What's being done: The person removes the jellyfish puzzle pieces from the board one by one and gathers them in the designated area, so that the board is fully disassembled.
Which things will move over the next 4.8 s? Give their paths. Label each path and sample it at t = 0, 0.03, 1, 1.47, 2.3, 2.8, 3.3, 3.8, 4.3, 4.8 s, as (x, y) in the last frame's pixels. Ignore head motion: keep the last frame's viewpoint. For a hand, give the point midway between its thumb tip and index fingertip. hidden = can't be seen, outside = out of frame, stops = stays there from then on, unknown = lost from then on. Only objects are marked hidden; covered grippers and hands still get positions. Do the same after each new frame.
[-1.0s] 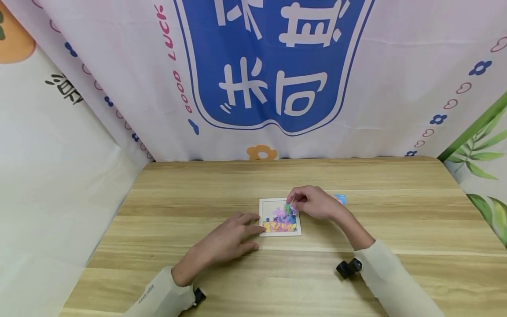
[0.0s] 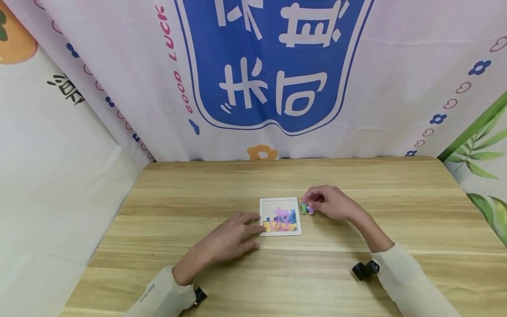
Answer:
right hand: (300, 204) (300, 204) (308, 207) (308, 210) (299, 208) (287, 209) (278, 211) stops

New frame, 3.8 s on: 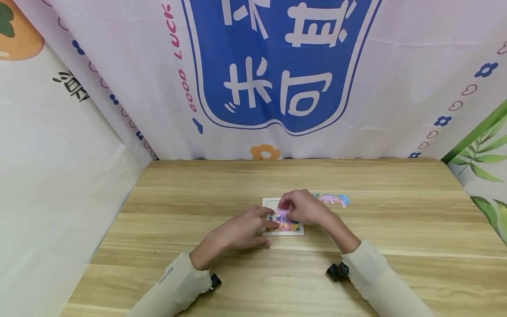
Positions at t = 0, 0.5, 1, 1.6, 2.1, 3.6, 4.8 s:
pink and purple puzzle piece: (282, 215) (282, 214) (283, 213) (282, 213) (283, 213) (316, 212) (334, 210)
right hand: (276, 214) (276, 212) (277, 211) (276, 208) (277, 207) (308, 205) (326, 204)

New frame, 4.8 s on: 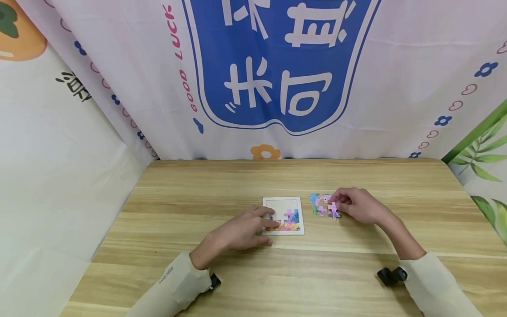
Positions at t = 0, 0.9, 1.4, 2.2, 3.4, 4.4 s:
right hand: (326, 204) (324, 208) (324, 207) (326, 208) (324, 206) (295, 207)

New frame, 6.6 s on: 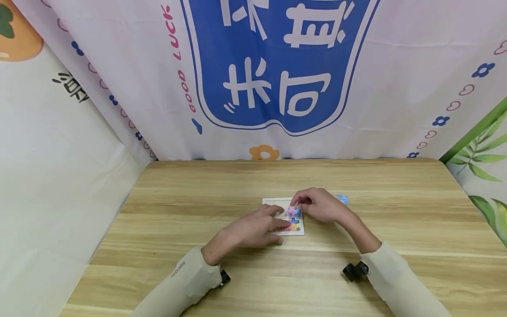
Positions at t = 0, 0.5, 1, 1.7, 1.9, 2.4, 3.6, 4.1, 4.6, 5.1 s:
pink and blue puzzle piece: (294, 212) (307, 213) (318, 212) (331, 211) (336, 211) (345, 211) (347, 213) (345, 212) (345, 212) hidden
right hand: (289, 207) (301, 207) (311, 206) (325, 205) (329, 205) (338, 206) (339, 212) (338, 211) (338, 211) (329, 208)

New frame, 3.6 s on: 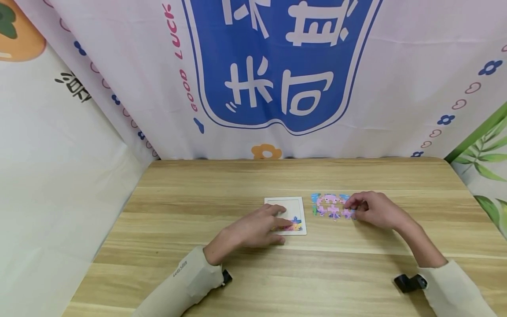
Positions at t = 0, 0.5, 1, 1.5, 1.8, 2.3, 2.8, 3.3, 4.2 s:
left hand: (282, 231) (282, 231) (282, 231) (281, 231) (278, 232) (268, 237) (263, 240) (260, 242) (259, 242)
right hand: (342, 212) (340, 211) (341, 211) (331, 208) (319, 206) (305, 208) (295, 210) (284, 214) (269, 223)

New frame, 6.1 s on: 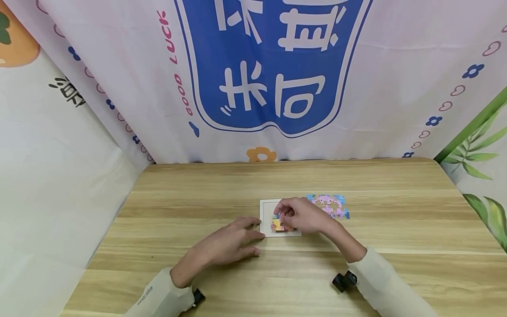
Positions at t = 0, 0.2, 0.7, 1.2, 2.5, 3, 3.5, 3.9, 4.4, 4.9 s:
yellow corner puzzle piece: (277, 225) (286, 224) (299, 222) (309, 223) (315, 227) (315, 226) hidden hidden hidden hidden
left hand: (256, 244) (256, 243) (256, 244) (256, 244) (255, 243) (255, 244) (256, 244) (265, 244) (269, 243) (268, 241)
right hand: (273, 217) (280, 217) (293, 215) (302, 216) (309, 224) (308, 223) (295, 221) (284, 220) (274, 224) (275, 226)

